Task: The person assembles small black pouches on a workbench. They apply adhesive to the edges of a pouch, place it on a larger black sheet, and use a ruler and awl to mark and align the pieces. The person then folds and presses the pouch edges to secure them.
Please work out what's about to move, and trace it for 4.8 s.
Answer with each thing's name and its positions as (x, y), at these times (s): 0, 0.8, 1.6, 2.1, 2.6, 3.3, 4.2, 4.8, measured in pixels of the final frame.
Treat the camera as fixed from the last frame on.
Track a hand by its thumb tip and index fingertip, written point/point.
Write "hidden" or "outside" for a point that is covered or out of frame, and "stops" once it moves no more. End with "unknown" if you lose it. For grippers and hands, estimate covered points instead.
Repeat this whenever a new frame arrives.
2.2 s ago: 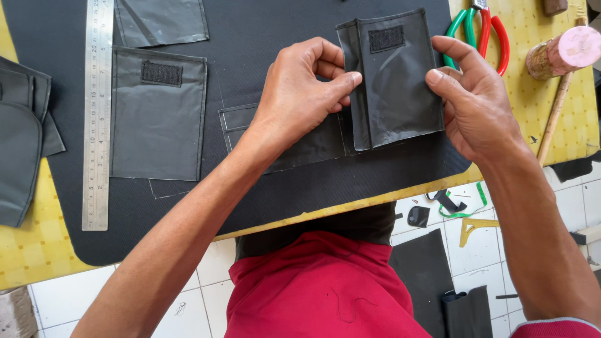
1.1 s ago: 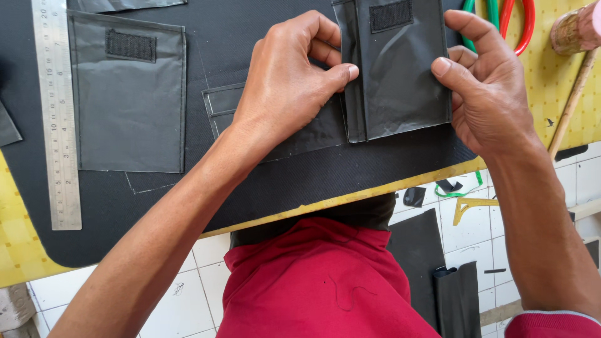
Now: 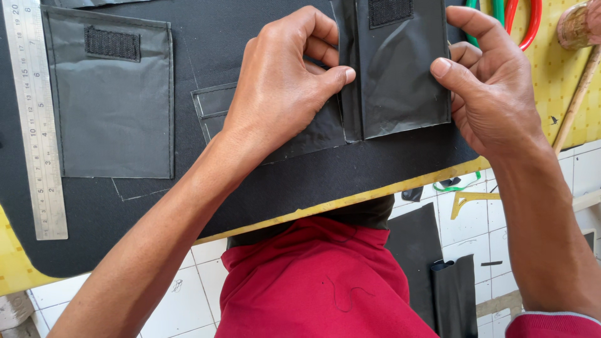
black pouch piece with velcro patch: (393, 59) (385, 58) (383, 59) (382, 56) (380, 56) (377, 58) (372, 52) (374, 58)
left hand: (350, 76)/(336, 57) (347, 77)/(333, 56) (348, 74)/(334, 52) (341, 63)/(333, 53) (338, 64)/(327, 57) (334, 66)/(325, 55) (366, 195)/(342, 127) (364, 199)/(341, 127)
right hand: (436, 62)/(450, 15) (424, 85)/(445, 39) (362, 131)/(350, 141) (364, 141)/(347, 139) (365, 141)/(347, 138) (348, 31)/outside (348, 44)/(349, 44) (330, 34)/(340, 36)

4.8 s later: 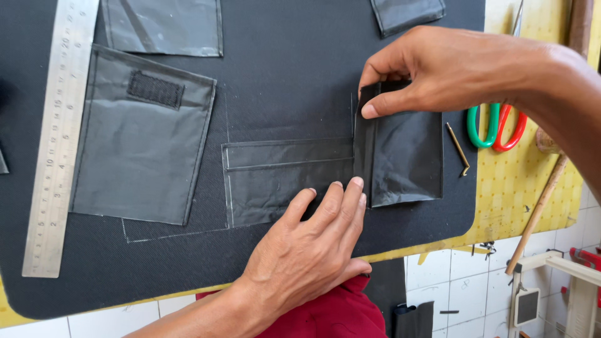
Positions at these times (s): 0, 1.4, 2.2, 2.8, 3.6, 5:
left hand: (370, 265)/(360, 197) (385, 236)/(358, 170) (381, 231)/(359, 170) (382, 230)/(360, 169) (337, 155)/(340, 134) (340, 181)/(350, 137)
right hand: (364, 115)/(371, 115) (363, 91)/(368, 94) (362, 89)/(369, 93) (360, 90)/(371, 92) (354, 104)/(361, 70) (372, 204)/(356, 191)

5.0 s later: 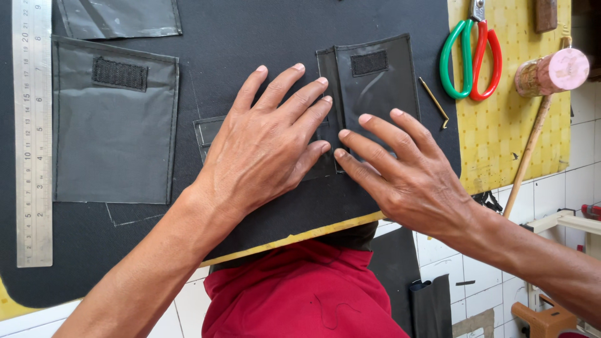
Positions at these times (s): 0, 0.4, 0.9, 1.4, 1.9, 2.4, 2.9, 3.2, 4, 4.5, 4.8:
black pouch piece with velcro patch: (371, 101) (370, 103) (370, 103) (370, 103) (379, 109) (383, 104) (378, 104) (376, 103) (382, 113) (380, 117) (379, 120)
left hand: (323, 146)/(327, 100) (324, 147)/(326, 101) (325, 151)/(328, 100) (406, 61)/(406, 8) (458, 54)/(413, 31) (446, 55)/(421, 54) (445, 50)/(426, 56) (447, 52)/(432, 44) (434, 125)/(425, 128) (427, 130)/(419, 130) (416, 131)/(409, 133)
right hand: (355, 162)/(339, 152) (360, 174)/(342, 166) (363, 187)/(344, 182) (451, 156)/(452, 135) (438, 154)/(438, 149) (436, 161)/(443, 149) (415, 203)/(394, 178) (401, 192)/(410, 160) (385, 224)/(411, 171) (417, 212)/(414, 161) (428, 216)/(412, 165)

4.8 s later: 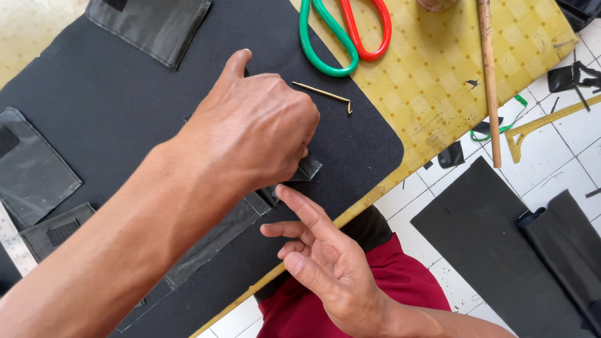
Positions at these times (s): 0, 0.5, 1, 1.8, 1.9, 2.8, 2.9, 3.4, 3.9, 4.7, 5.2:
black pouch piece with velcro patch: (267, 146) (269, 146) (269, 145) (267, 146) (267, 147) (266, 147) (266, 147) (267, 148) (266, 151) (261, 157) (253, 155)
left hand: (289, 147)/(277, 157) (296, 140)/(296, 152) (287, 145)/(277, 158) (300, 150)/(293, 151) (300, 149)/(292, 151) (300, 147)/(291, 149) (301, 148)/(291, 149) (300, 145)/(288, 150) (294, 148)/(291, 148) (283, 152)/(261, 109) (264, 107)/(274, 67)
right hand: (288, 256)/(284, 193) (296, 251)/(288, 201) (286, 252)/(283, 193) (282, 247)/(282, 190) (282, 247)/(282, 190) (283, 245)/(283, 188) (283, 245)/(283, 188) (283, 245)/(283, 187) (325, 236)/(311, 199) (340, 178)/(321, 170) (341, 171)/(317, 166)

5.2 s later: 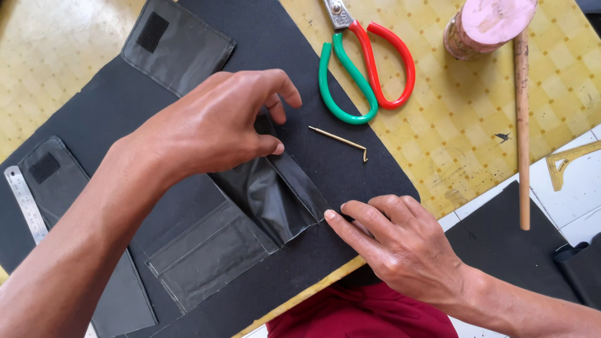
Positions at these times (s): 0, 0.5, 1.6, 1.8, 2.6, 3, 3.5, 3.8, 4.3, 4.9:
left hand: (281, 152)/(293, 111) (271, 141)/(286, 108) (261, 129)/(262, 106) (262, 128)/(260, 107) (260, 126)/(252, 89) (257, 130)/(249, 95) (256, 125)/(248, 89) (255, 123)/(248, 88) (256, 123)/(247, 88) (257, 118)/(241, 76)

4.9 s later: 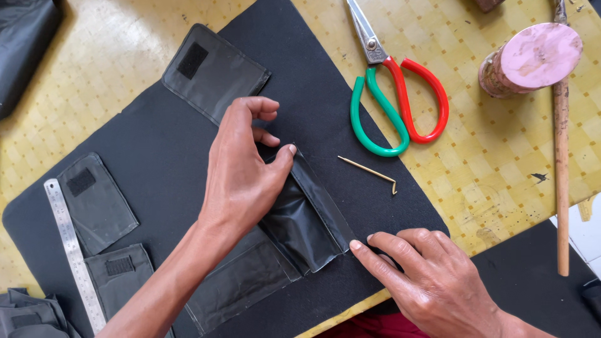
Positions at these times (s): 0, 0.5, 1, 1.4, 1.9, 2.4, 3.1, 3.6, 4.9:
black pouch piece with velcro patch: (299, 212) (290, 221) (289, 221) (280, 224) (270, 226) (269, 230) (269, 230) (271, 225) (258, 237)
left hand: (289, 151)/(277, 111) (282, 148)/(270, 111) (282, 144)/(268, 111) (246, 129)/(250, 115) (218, 233)/(216, 228) (229, 257)/(250, 253) (257, 282)/(273, 279) (267, 276)/(276, 282) (265, 280)/(270, 281)
right hand: (385, 259)/(356, 243) (361, 220)/(334, 207) (321, 169)/(292, 158) (315, 171)/(295, 162) (318, 177)/(294, 172) (368, 242)/(339, 241) (342, 247)/(338, 229) (330, 247)/(332, 221) (285, 278)/(288, 281)

